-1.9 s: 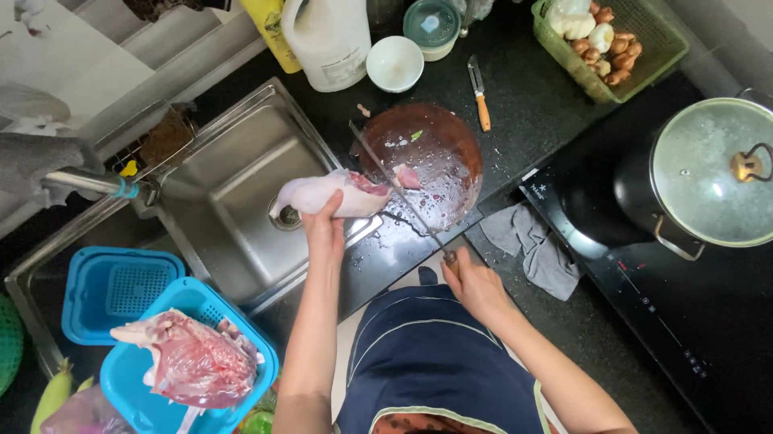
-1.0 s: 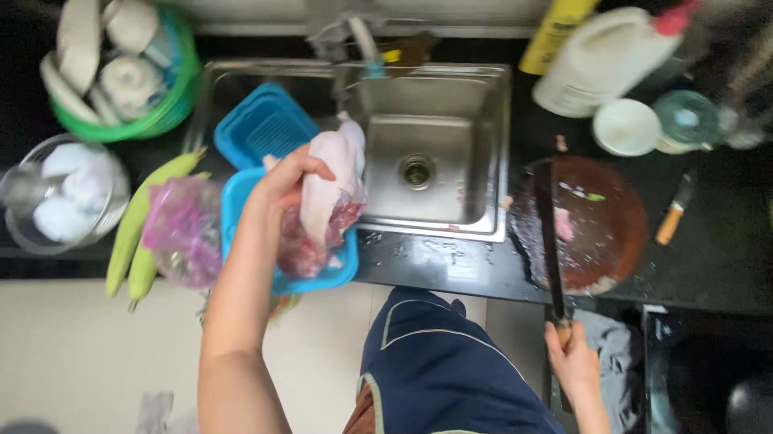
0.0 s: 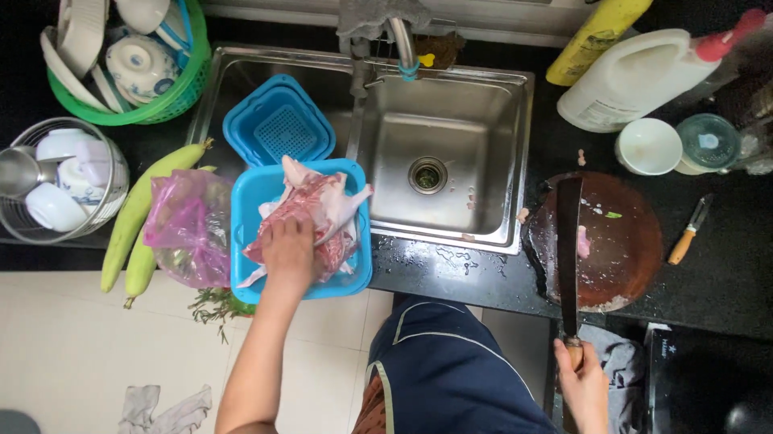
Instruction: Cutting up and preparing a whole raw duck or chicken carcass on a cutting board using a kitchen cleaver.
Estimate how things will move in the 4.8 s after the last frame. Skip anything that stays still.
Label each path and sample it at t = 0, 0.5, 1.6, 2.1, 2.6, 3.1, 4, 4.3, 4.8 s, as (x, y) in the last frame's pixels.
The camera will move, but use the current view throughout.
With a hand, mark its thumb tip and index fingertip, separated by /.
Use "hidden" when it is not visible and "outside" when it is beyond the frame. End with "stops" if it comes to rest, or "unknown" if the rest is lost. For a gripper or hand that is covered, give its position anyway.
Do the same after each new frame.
cleaver with wooden handle: (568, 265) (668, 290) (626, 248) (584, 252) (587, 247) (575, 296) (640, 298) (629, 304) (558, 287)
raw duck half with protruding leg: (308, 213) (314, 197) stops
small pink meat scrap: (583, 242) (583, 242) (583, 242) (586, 240) (590, 240) (589, 247) (590, 237) (584, 227) (528, 176)
left hand: (312, 251)/(313, 222) (556, 254)/(561, 233) (553, 233)/(551, 223) (576, 242)/(576, 236) (579, 240)/(574, 236) (584, 248)/(579, 234) (595, 236)/(598, 223) (591, 236)/(590, 227) (517, 133)/(513, 129)
right hand: (558, 344)/(568, 348) (612, 354)/(638, 346) (596, 317)/(608, 309) (570, 307)/(586, 305) (574, 308)/(587, 301) (562, 365)/(573, 362) (598, 350)/(604, 350) (575, 363)/(607, 349) (548, 323)/(569, 304)

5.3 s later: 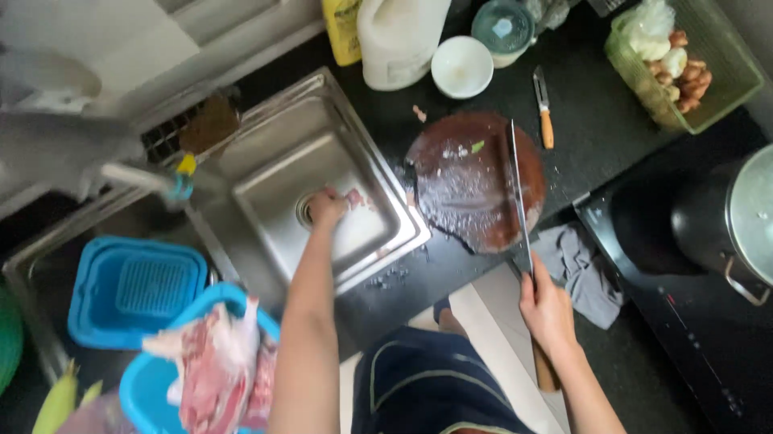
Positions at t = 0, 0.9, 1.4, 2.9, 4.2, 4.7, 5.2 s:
cleaver with wooden handle: (523, 223) (438, 220) (409, 254) (461, 248) (417, 255) (544, 230) (545, 213)
small pink meat scrap: (353, 198) (324, 179) (303, 165) (302, 194) (295, 195) (446, 161) (481, 163)
left hand: (346, 201)/(338, 198) (314, 182)/(304, 187) (303, 163)/(301, 172) (298, 198)/(297, 190) (293, 197)/(286, 192) (462, 176)/(452, 163) (472, 176)/(478, 140)
right hand: (525, 277)/(529, 251) (462, 290)/(460, 255) (443, 311)/(436, 273) (474, 301)/(472, 271) (446, 295)/(436, 267) (536, 289)/(540, 262) (550, 270)/(554, 240)

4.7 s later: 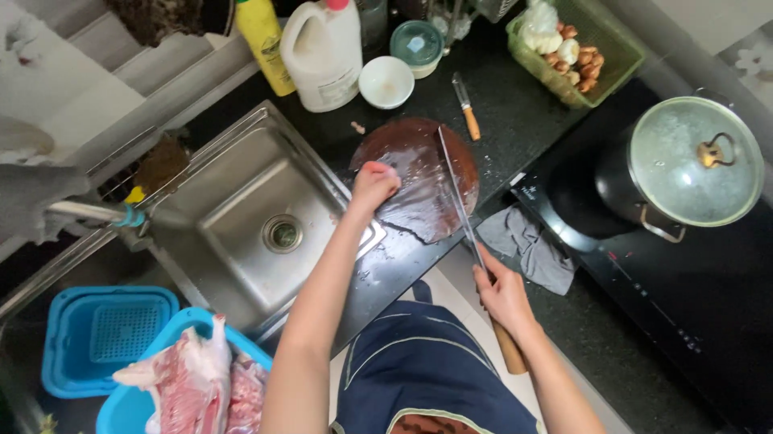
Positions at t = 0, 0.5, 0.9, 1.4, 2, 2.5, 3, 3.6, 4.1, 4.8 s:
cleaver with wooden handle: (463, 211) (464, 196) (443, 173) (428, 177) (433, 194) stops
raw duck half with protruding leg: (190, 380) (190, 380) (190, 380) (176, 419) (176, 415) outside outside outside (182, 414) (182, 414)
raw duck half with exposed ribs: (246, 395) (246, 395) (246, 395) (246, 395) (246, 395) (223, 407) (232, 387) (223, 339) (257, 288) (324, 237)
small pink meat scrap: (382, 168) (412, 164) (407, 172) stops
left hand: (397, 178)/(387, 169) (405, 177)/(404, 143) (363, 214)/(356, 195) outside outside outside outside outside (208, 369)/(164, 360) (319, 267)/(310, 235)
right hand: (474, 269)/(475, 244) (488, 250)/(486, 221) (452, 220)/(458, 190) (450, 230)/(452, 201) (411, 246)/(403, 217) (207, 427)/(187, 406) (196, 421)/(191, 389) (202, 372)/(186, 355) (255, 316)/(232, 300) (346, 251)/(340, 233)

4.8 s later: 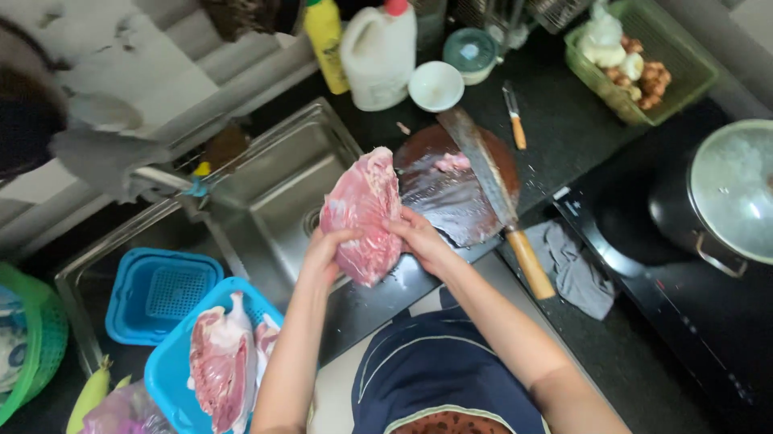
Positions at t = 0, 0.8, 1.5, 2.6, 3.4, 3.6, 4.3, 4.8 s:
cleaver with wooden handle: (489, 187) (493, 180) (479, 187) (499, 175) (470, 137) stops
raw duck half with exposed ribs: (364, 217) (393, 179) (394, 201) (364, 204) (348, 223) (348, 226) (345, 234) (341, 234)
left hand: (360, 237)/(354, 208) (385, 197)/(380, 179) (392, 233)/(400, 219) (355, 216)/(351, 199) (331, 247)/(321, 231) (331, 247)/(320, 235) (321, 251)/(308, 245) (318, 255)/(305, 247)
right hand: (386, 225)/(382, 209) (502, 241)/(514, 221) (497, 251)/(498, 237) (504, 239)/(514, 218) (429, 180)/(427, 166) (426, 184)/(425, 170) (451, 170)/(448, 163) (422, 193)/(419, 183)

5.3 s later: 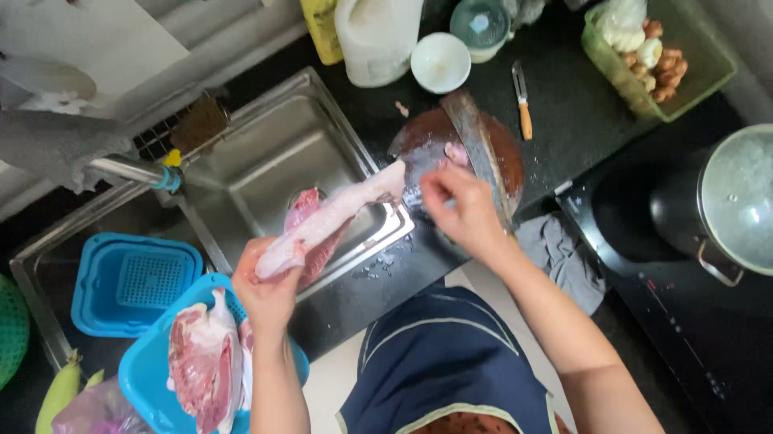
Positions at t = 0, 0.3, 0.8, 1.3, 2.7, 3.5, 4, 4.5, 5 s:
raw duck half with exposed ribs: (324, 224) (323, 222) (312, 225) (317, 228) (310, 227) (306, 226) (305, 228) (297, 227) (294, 228)
left hand: (302, 251)/(285, 243) (302, 255)/(283, 245) (290, 259)/(269, 244) (294, 260)/(275, 243) (286, 264)/(266, 247) (284, 260)/(264, 242) (284, 262)/(262, 242) (279, 262)/(253, 243) (278, 262)/(256, 246)
right hand: (428, 185)/(427, 179) (415, 201)/(409, 196) (399, 195)/(392, 173) (406, 193)/(407, 187) (396, 191)/(393, 175) (402, 185)/(393, 172) (388, 194)/(388, 188) (403, 183)/(401, 181) (390, 173)/(386, 192)

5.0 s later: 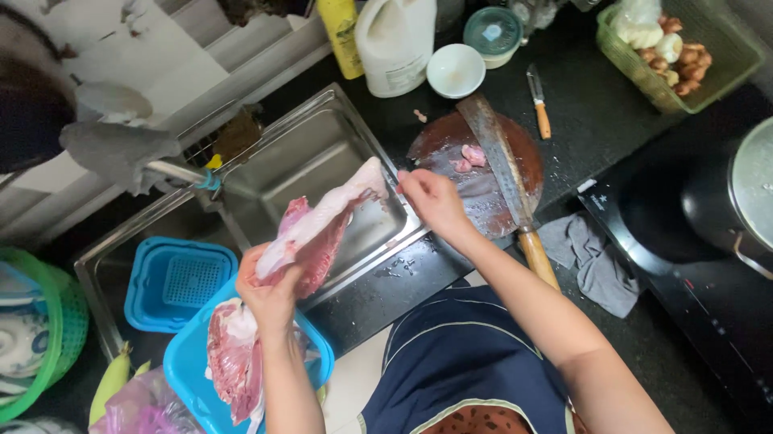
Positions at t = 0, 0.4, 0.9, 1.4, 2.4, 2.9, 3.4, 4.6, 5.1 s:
cleaver with wooden handle: (505, 175) (505, 175) (505, 175) (513, 174) (475, 201) (473, 174) (456, 184) (457, 218) (462, 224)
raw duck half with exposed ribs: (314, 231) (329, 232) (327, 228) (349, 221) (413, 206) (408, 204) (402, 212) (390, 213) (345, 248)
left hand: (300, 264)/(279, 248) (316, 261)/(300, 250) (313, 250)/(297, 239) (331, 243)/(318, 226) (410, 244)/(421, 232) (406, 242)/(414, 235) (403, 247)/(409, 240) (386, 236)/(395, 229) (331, 253)/(332, 233)
right hand: (403, 177)/(399, 196) (387, 194)/(385, 188) (410, 192)/(419, 193) (510, 240)/(529, 206) (498, 255)/(501, 245) (484, 236)/(492, 237) (474, 243)/(486, 239) (504, 275)/(501, 252) (504, 268)/(515, 260)

